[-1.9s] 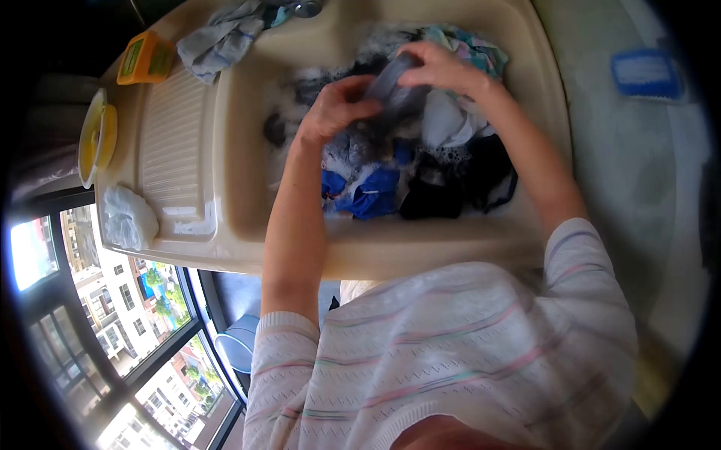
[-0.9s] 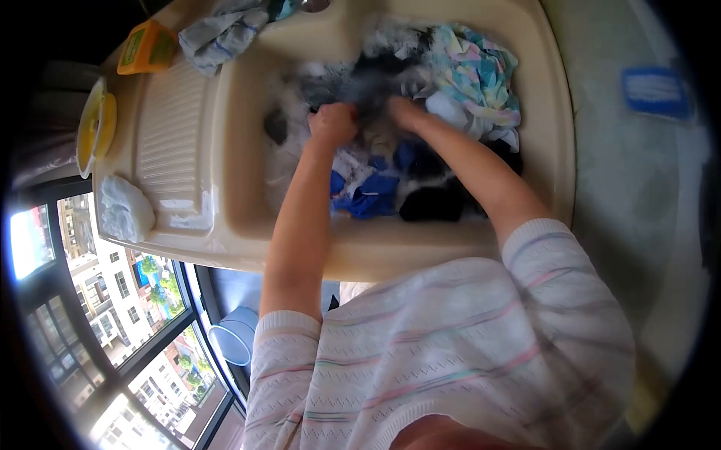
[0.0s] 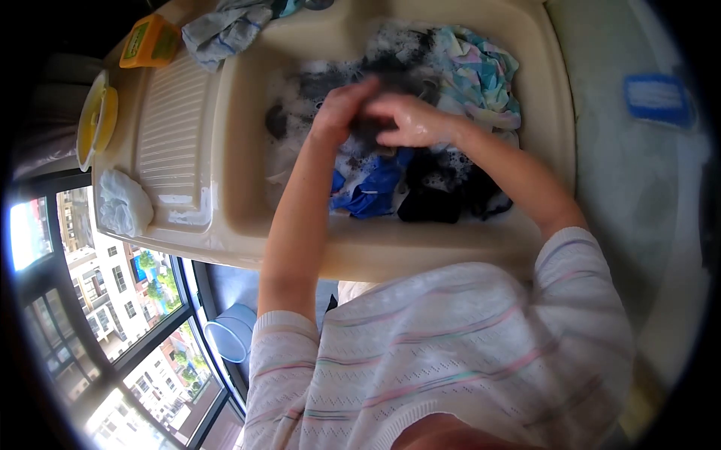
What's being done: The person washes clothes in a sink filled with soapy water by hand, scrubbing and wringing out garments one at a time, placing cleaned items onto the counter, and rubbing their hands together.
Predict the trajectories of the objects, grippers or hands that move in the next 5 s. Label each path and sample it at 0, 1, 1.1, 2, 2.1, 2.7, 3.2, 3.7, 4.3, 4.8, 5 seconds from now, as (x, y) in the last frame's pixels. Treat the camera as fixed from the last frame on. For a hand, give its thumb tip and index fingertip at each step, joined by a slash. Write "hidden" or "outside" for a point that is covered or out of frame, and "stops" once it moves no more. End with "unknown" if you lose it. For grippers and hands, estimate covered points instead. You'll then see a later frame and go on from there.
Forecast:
grey-blue garment: (377, 103) (372, 82) (374, 96) (369, 88) (372, 93) (368, 89) (373, 83) (372, 80) (382, 85) (402, 89) (398, 92)
left hand: (364, 83)/(374, 87) (368, 92)/(367, 90) (361, 92)/(358, 91) (352, 89)/(354, 92) (346, 85)/(354, 93) (337, 85)/(339, 79) (358, 100)/(342, 67) (347, 83)/(344, 64) (389, 80)/(389, 72) (394, 88)/(429, 97) (409, 92)/(419, 94)
right hand: (386, 121)/(370, 104) (380, 109)/(377, 83) (384, 111)/(381, 94) (400, 95)/(396, 87) (398, 97)/(392, 90) (393, 74)/(391, 63) (379, 61)/(364, 50) (416, 78)/(403, 48) (372, 59)/(370, 51) (428, 30)/(378, 20) (388, 41)/(380, 37)

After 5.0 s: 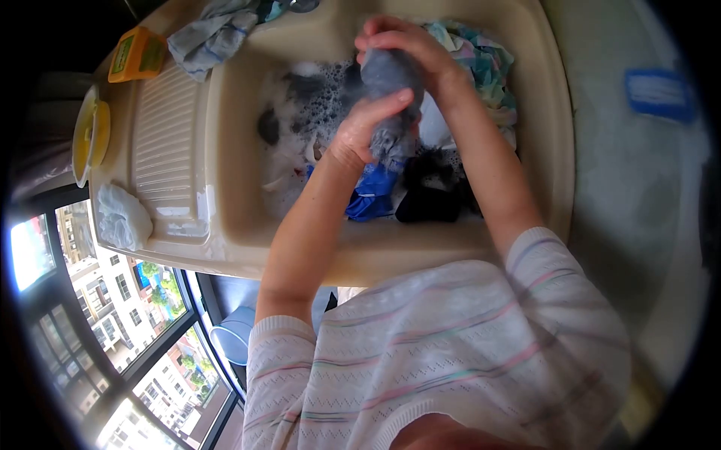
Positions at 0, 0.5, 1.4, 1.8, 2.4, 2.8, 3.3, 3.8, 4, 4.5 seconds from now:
grey-blue garment: (391, 96) (378, 87) (375, 91) (385, 95) (378, 101) (390, 130) (407, 173) (398, 83) (383, 80) (182, 130)
left hand: (402, 95)/(413, 95) (402, 95)/(398, 101) (399, 108)/(372, 95) (402, 122)/(387, 111) (357, 72)/(361, 71) (431, 134)/(428, 128) (470, 184)/(468, 175) (357, 72)/(354, 79) (342, 63)/(352, 72) (147, 157)/(152, 148)
right hand: (378, 42)/(370, 38) (366, 52)/(360, 40) (370, 56)/(374, 52) (388, 56)/(392, 49) (414, 72)/(411, 72) (391, 122)/(376, 123) (373, 181)/(377, 183) (429, 74)/(415, 68) (438, 76)/(423, 53) (403, 103)/(392, 97)

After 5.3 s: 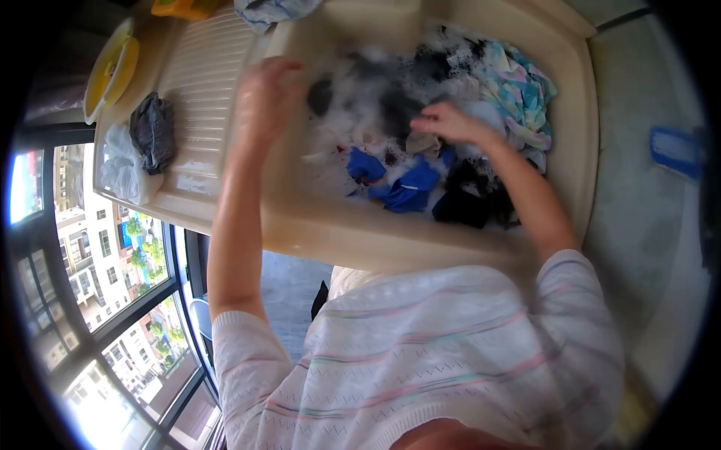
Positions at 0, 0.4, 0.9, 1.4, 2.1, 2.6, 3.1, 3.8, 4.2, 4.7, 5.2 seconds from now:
dark grey garment: (394, 107) (384, 82) (386, 90) (383, 104) stops
light grey striped towel: (274, 11) (274, 11) (274, 11) (274, 11) outside outside outside outside outside outside outside
left hand: (297, 84)/(294, 66) (367, 97)/(359, 82) (368, 66)/(379, 73) (356, 45)/(352, 34) outside outside (246, 9)/outside (268, 13)/outside (268, 5)/outside (266, 10)/outside (269, 12)/(252, 3)
right hand: (416, 122)/(425, 123) (405, 93)/(407, 77) (370, 90)/(380, 86) (436, 83)/(438, 77) outside/(303, 4) outside outside (227, 12)/(235, 7) (221, 48)/(222, 21) outside (235, 8)/(238, 2)

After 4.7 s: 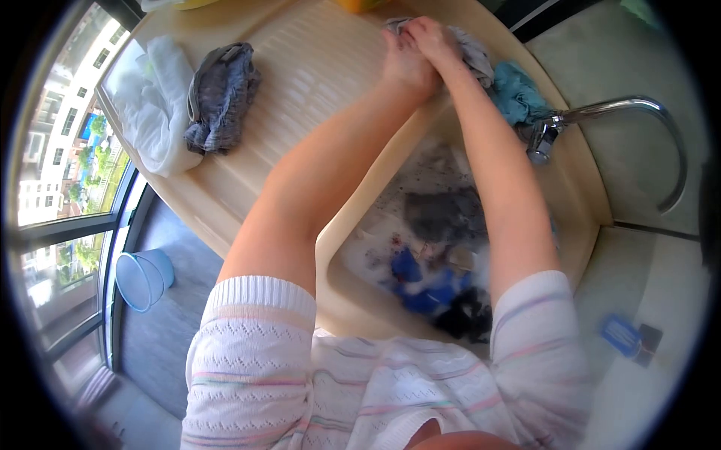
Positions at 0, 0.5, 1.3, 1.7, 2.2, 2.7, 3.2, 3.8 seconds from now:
light grey striped towel: (456, 51) (452, 54) (442, 60) (436, 61) (404, 68) (404, 68) (404, 68) hidden
left hand: (427, 65)/(424, 43) (426, 68)/(418, 43) (397, 91)/(396, 75) (208, 258)/(204, 245) (236, 276)/(235, 256) (183, 288)/(186, 283) (163, 294)/(165, 289) (179, 289)/(179, 284)
right hand: (410, 24)/(409, 24) (407, 36)/(408, 29) (408, 51)/(406, 40) (401, 53)/(405, 34) (264, 218)/(262, 188) (238, 261)/(228, 225) (243, 258)/(232, 220) (242, 259)/(239, 221)

